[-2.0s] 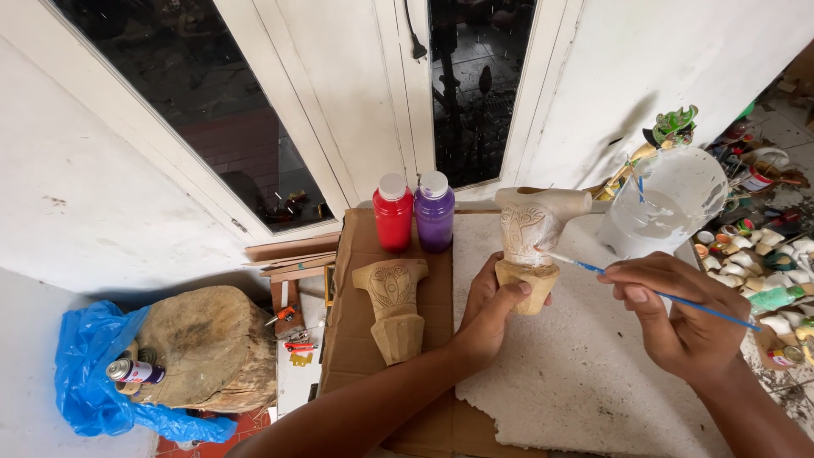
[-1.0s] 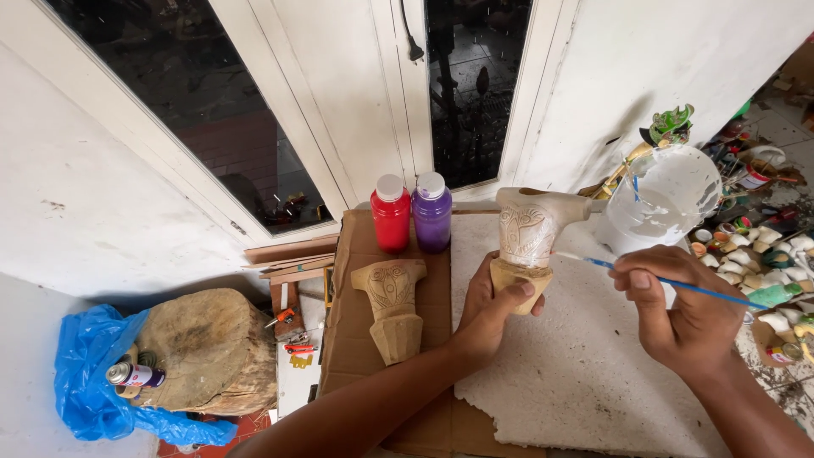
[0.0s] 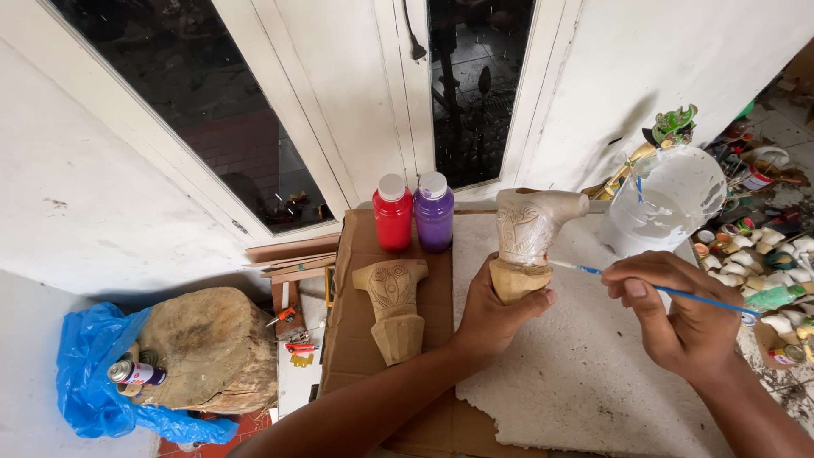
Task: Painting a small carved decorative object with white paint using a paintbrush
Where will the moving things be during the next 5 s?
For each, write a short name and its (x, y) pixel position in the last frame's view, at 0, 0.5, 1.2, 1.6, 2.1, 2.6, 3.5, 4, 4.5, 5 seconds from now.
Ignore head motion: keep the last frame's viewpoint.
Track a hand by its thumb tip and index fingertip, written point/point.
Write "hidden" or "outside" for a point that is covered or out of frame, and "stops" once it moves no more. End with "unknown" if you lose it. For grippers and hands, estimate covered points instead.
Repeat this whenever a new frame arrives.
thin blue paintbrush: (650, 286) (653, 283) (644, 293) (629, 303) (612, 310) (639, 296) (664, 293) (662, 297) (645, 302) (660, 290)
right hand: (636, 280)/(609, 275) (641, 278)/(611, 271) (628, 288)/(602, 280) (618, 303)/(593, 286) (593, 309)/(577, 290) (624, 289)/(605, 281) (643, 283)/(621, 277) (644, 289)/(620, 280) (628, 297)/(603, 285) (639, 280)/(618, 269)

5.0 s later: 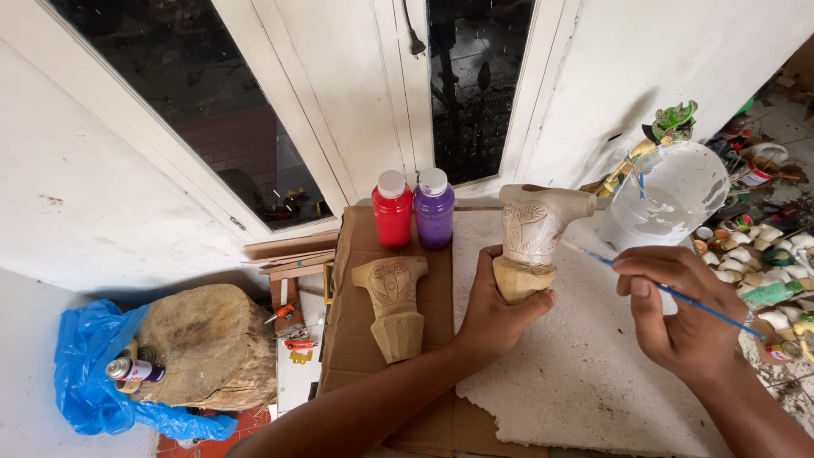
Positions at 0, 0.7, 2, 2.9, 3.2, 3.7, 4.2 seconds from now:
thin blue paintbrush: (661, 288) (643, 305) (641, 305) (647, 308) (670, 283) (672, 289) (680, 288)
right hand: (641, 278)/(619, 266) (621, 297)/(599, 282) (619, 296)/(600, 278) (627, 299)/(606, 286) (653, 270)/(628, 254) (659, 276)/(633, 258) (668, 274)/(639, 260)

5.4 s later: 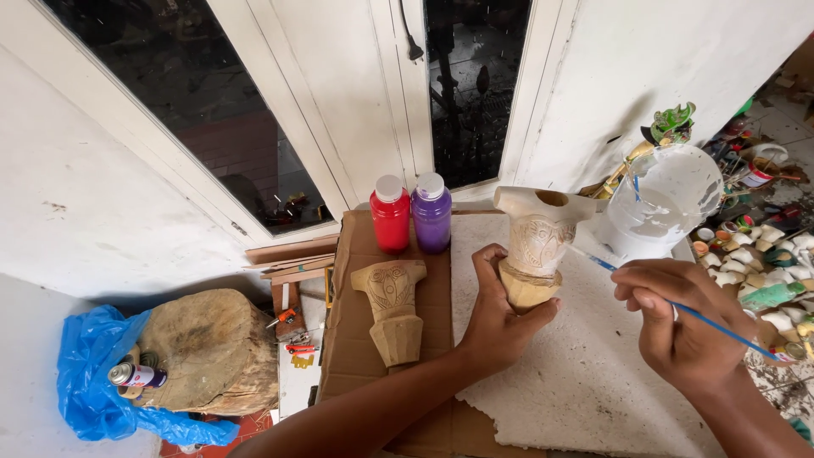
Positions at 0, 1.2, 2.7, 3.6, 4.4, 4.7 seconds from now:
thin blue paintbrush: (669, 300) (681, 298) (691, 294) (677, 296) (666, 293) (671, 287)
right hand: (650, 287)/(624, 273) (659, 281)/(634, 269) (665, 276)/(629, 290) (657, 283)/(627, 274) (649, 277)/(623, 268) (655, 272)/(633, 260)

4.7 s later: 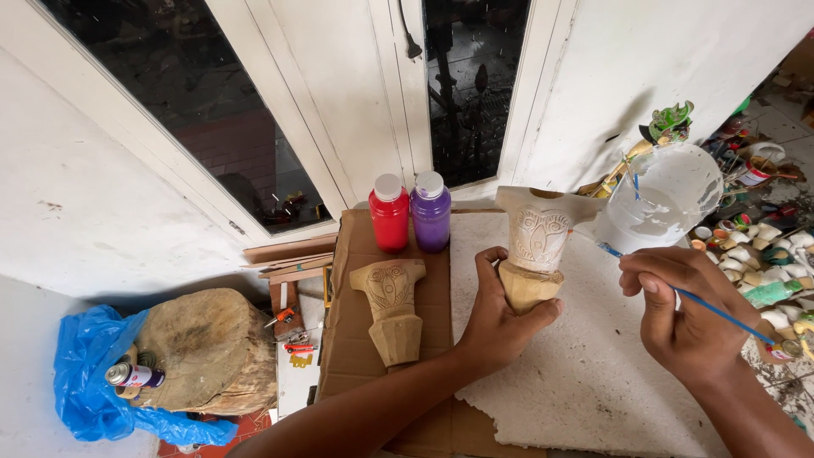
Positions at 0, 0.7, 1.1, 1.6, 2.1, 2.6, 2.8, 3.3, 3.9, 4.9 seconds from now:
thin blue paintbrush: (672, 286) (679, 287) (684, 285) (678, 293) (682, 298) (695, 288) (689, 298) (691, 292) (664, 329) (680, 322)
right hand: (655, 271)/(633, 259) (662, 274)/(634, 259) (666, 271)/(638, 255) (660, 278)/(629, 264) (668, 290)/(636, 272) (683, 275)/(646, 266) (668, 285)/(635, 275) (676, 280)/(644, 260) (642, 304)/(622, 293) (664, 299)/(636, 288)

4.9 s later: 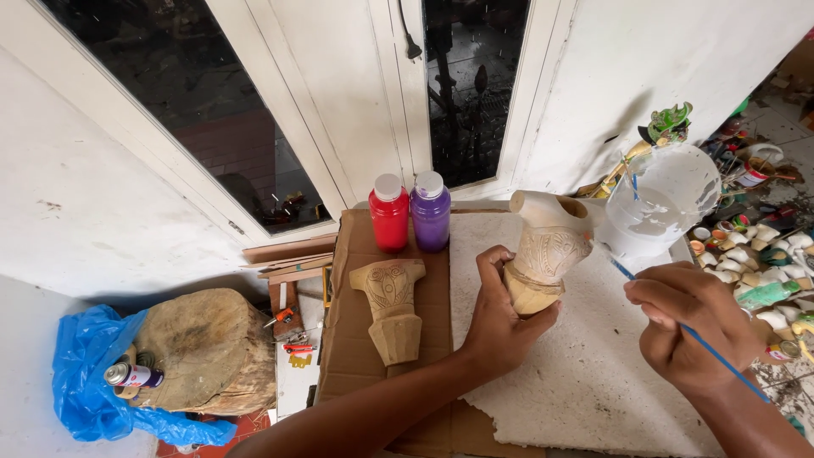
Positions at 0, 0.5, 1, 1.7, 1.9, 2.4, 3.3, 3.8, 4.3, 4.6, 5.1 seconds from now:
thin blue paintbrush: (678, 321) (701, 300) (682, 316) (650, 318) (633, 325) (640, 311) (660, 297) (649, 313) (654, 308) (682, 295) (662, 304)
left hand: (556, 306)/(518, 261) (555, 305)/(518, 262) (555, 304)/(516, 261) (552, 300)/(513, 263) (552, 302)/(515, 264) (551, 303)/(514, 262) (556, 298)/(518, 262) (560, 304)/(517, 276) (554, 298)/(521, 273) (553, 297)/(527, 276) (543, 293)/(528, 279)
right hand: (662, 298)/(634, 287) (691, 291)/(667, 294) (655, 306)/(630, 289) (629, 310)/(608, 301) (610, 314)/(585, 303) (620, 304)/(598, 291) (639, 286)/(616, 281) (631, 303)/(604, 296) (635, 300)/(607, 288) (659, 285)/(634, 277) (640, 296)/(613, 283)

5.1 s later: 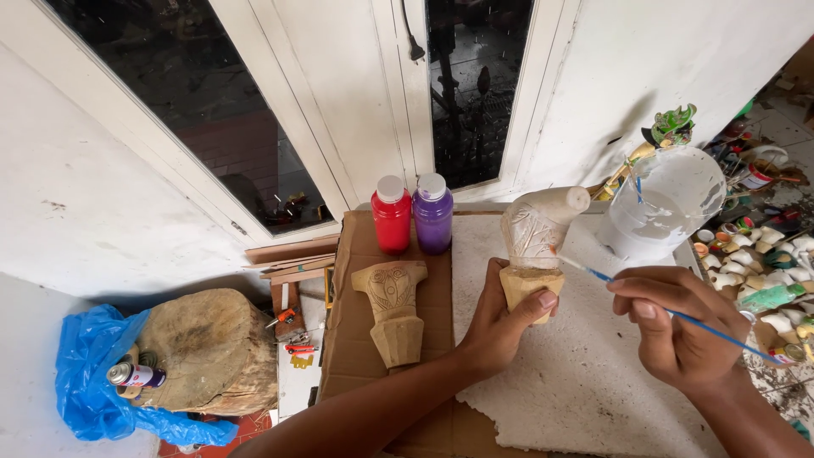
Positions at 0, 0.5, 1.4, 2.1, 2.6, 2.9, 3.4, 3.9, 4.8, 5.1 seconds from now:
thin blue paintbrush: (666, 308) (682, 296) (760, 208) (708, 186) (754, 194) (758, 200) (701, 221) (663, 322) (621, 325) (637, 308)
left hand: (547, 295)/(531, 281) (548, 295)/(533, 274) (545, 305)/(549, 276) (541, 304)/(544, 287) (553, 303)/(545, 288) (553, 303)/(549, 291) (550, 297)/(545, 292) (548, 291)/(542, 288) (549, 292)/(540, 288) (552, 293)/(538, 276)
right hand: (644, 299)/(617, 286) (667, 285)/(638, 270) (749, 202)/(733, 196) (691, 187)/(686, 190) (754, 189)/(718, 185) (756, 198)/(733, 186) (680, 218)/(695, 206) (645, 321)/(641, 304) (605, 322)/(597, 303) (624, 302)/(614, 286)

